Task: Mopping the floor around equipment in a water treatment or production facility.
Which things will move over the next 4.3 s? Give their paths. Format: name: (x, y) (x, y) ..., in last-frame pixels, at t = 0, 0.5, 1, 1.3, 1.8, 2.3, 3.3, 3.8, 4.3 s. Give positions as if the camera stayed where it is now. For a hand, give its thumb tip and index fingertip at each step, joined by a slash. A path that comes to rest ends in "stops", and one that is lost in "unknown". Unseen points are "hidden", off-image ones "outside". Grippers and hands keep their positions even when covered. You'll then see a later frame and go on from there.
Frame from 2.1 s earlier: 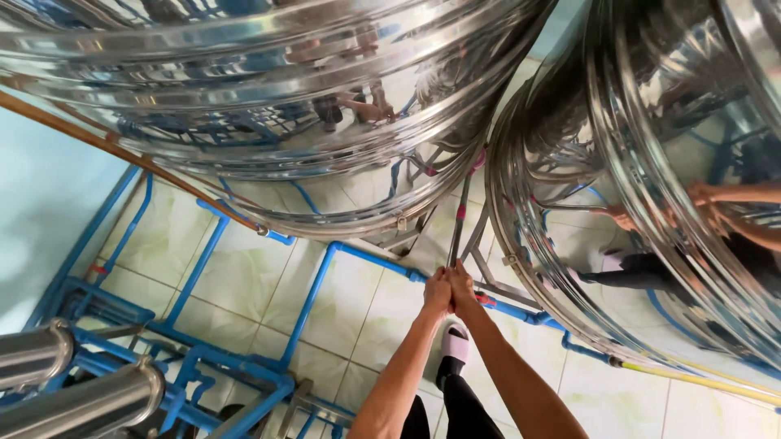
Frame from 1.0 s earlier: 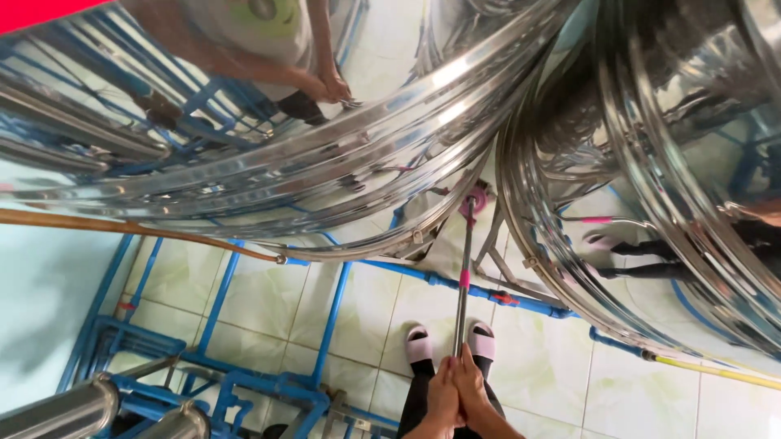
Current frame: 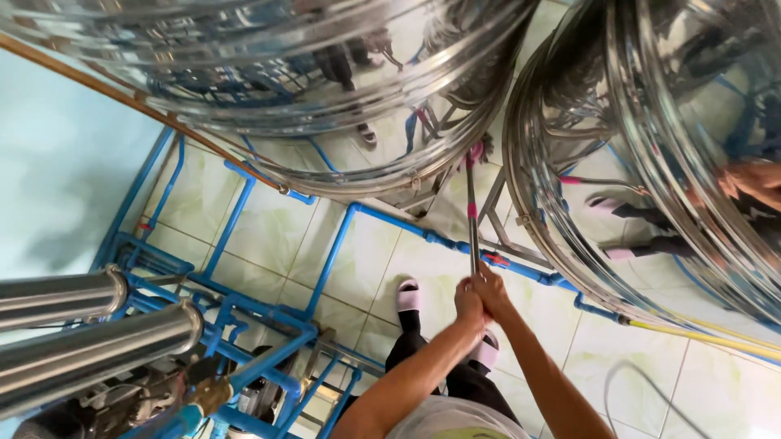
pink spin mop with metal handle: (472, 212) (483, 265) (485, 246) (485, 221) (518, 284) (513, 270) (529, 287) (580, 372) outside
left hand: (470, 281)/(474, 274) (504, 314)/(508, 310) (502, 285)/(510, 280) (513, 281)/(520, 276) (563, 357)/(573, 351) (535, 340)/(549, 338) (552, 357)/(562, 356) outside outside
right hand: (474, 275)/(473, 270) (506, 329)/(504, 315) (511, 304)/(511, 300) (510, 278)/(508, 267) (558, 343)/(549, 327) (536, 331)/(530, 310) (531, 333)/(532, 338) (538, 353)/(547, 361) outside

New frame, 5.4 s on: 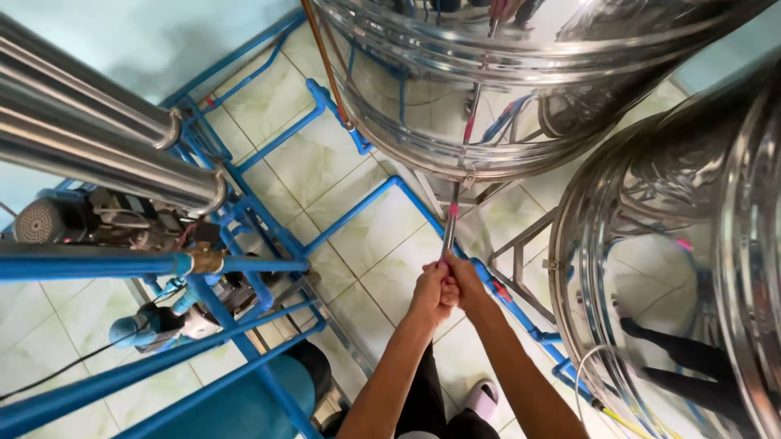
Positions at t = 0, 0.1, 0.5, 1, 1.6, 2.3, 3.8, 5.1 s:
pink spin mop with metal handle: (453, 211) (457, 193) (456, 230) (463, 207) (466, 210) (467, 228) (452, 208) (466, 368)
left hand: (444, 261)/(443, 264) (447, 248)/(446, 251) (446, 303)/(451, 305) (454, 289)/(455, 287) (459, 284)/(468, 288) (465, 307)/(471, 309) (459, 275)/(456, 267) outside
right hand: (447, 250)/(428, 270) (448, 235)/(429, 252) (452, 286)/(454, 280) (457, 273)/(460, 263) (465, 274)/(463, 271) (464, 295)/(467, 287) (457, 251)/(443, 251) (454, 405)/(447, 407)

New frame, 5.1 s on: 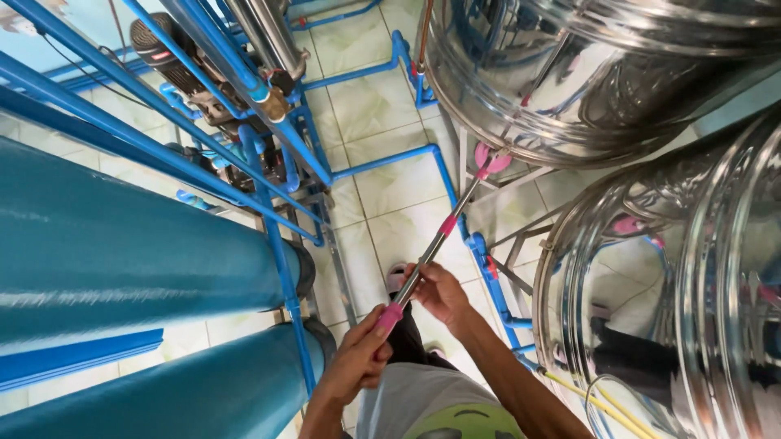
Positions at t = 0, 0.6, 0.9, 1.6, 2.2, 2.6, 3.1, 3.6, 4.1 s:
pink spin mop with metal handle: (448, 226) (394, 288) (404, 268) (443, 261) (450, 236) (448, 228) (402, 304) (380, 263) (373, 255)
left hand: (381, 328)/(384, 307) (350, 415)/(348, 390) (405, 338)/(418, 351) (474, 324)/(453, 315) (468, 302)/(453, 295) (474, 282)/(473, 290) (441, 353)/(426, 339) (415, 300)/(408, 294) (409, 295)/(402, 291)
right hand: (424, 264)/(417, 265) (377, 329)/(371, 331) (404, 330)/(401, 324) (481, 336)/(472, 330) (471, 300)/(465, 298) (473, 282)/(471, 282) (445, 374)/(434, 368) (417, 315)/(412, 322) (409, 308)/(402, 304)

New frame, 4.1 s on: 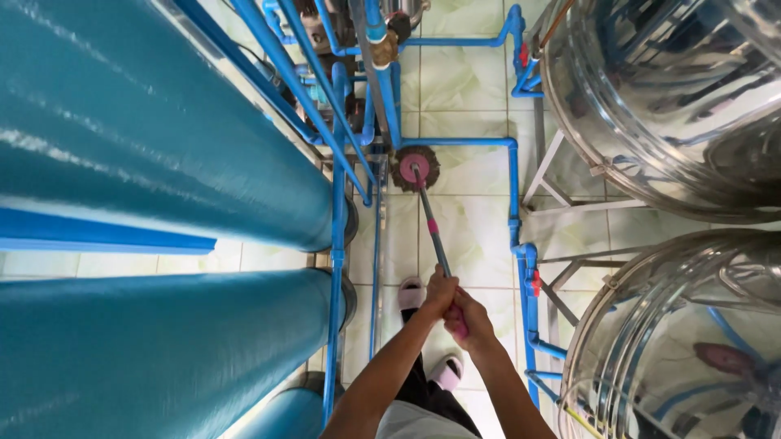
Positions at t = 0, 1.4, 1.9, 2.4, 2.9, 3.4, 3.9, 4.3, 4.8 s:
pink spin mop with metal handle: (433, 228) (451, 90) (440, 36) (485, 94) (465, 52) (428, 95) (446, 133) (438, 209) (422, 193)
left hand: (455, 279)/(447, 272) (471, 128)/(474, 138) (453, 80)/(455, 84) (490, 145)/(489, 144) (452, 103)/(451, 101) (444, 145)/(445, 139) (488, 190)/(493, 202) (490, 247)/(495, 256) (451, 242)/(455, 248)
right hand: (456, 292)/(450, 286) (473, 127)/(464, 130) (459, 67)/(451, 69) (493, 145)/(488, 144) (457, 88)/(454, 89) (452, 137)/(448, 137) (486, 198)/(483, 191) (489, 270)/(480, 261) (446, 248)/(437, 238)

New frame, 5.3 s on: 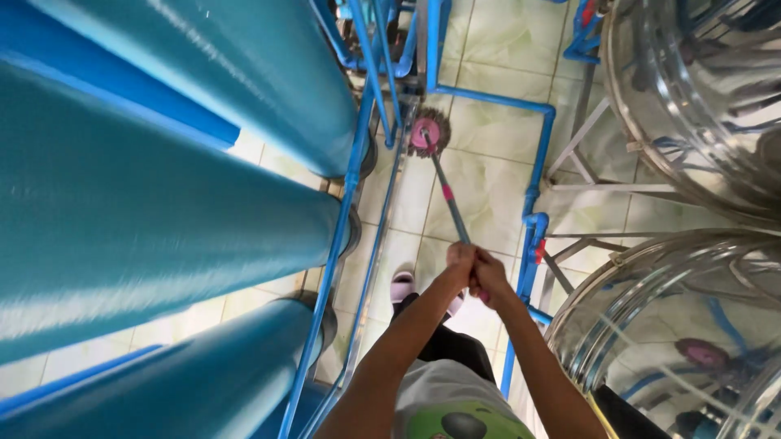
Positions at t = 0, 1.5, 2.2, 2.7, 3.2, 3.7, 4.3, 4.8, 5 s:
pink spin mop with metal handle: (448, 194) (411, 311) (467, 365) (494, 306) (502, 266) (457, 433) (470, 373) (496, 209) (510, 180)
left hand: (471, 258)/(475, 266) (430, 356)/(431, 354) (464, 425)/(463, 420) (486, 360)/(479, 344) (476, 333)/(473, 318) outside (481, 434)/(478, 422) (501, 266)/(502, 266) (517, 238)/(513, 241)
right hand: (477, 259)/(469, 247) (426, 400)/(421, 383) outside (491, 373)/(484, 367) (489, 326)/(495, 316) outside outside (502, 272)/(498, 267) (516, 247)/(515, 240)

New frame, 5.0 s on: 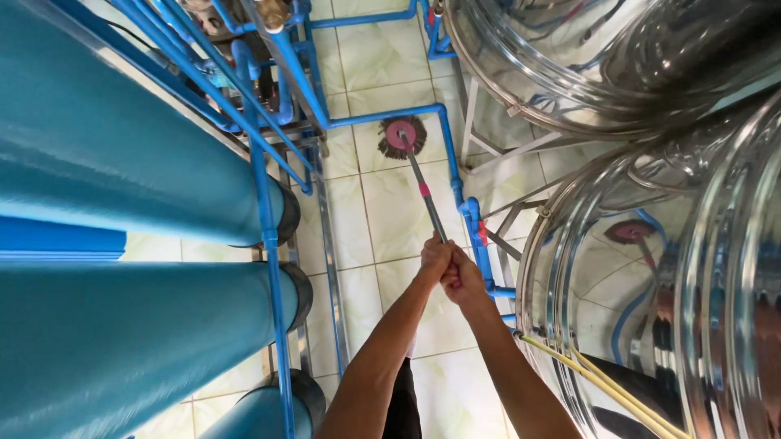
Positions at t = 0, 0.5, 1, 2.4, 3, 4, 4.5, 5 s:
pink spin mop with metal handle: (423, 190) (445, 232) (440, 226) outside outside outside outside outside
left hand: (452, 241)/(451, 246) (465, 306)/(452, 285) (461, 287)/(452, 274) outside outside outside outside outside
right hand: (455, 250)/(451, 244) (468, 315)/(462, 308) (461, 296)/(458, 292) outside outside outside outside outside

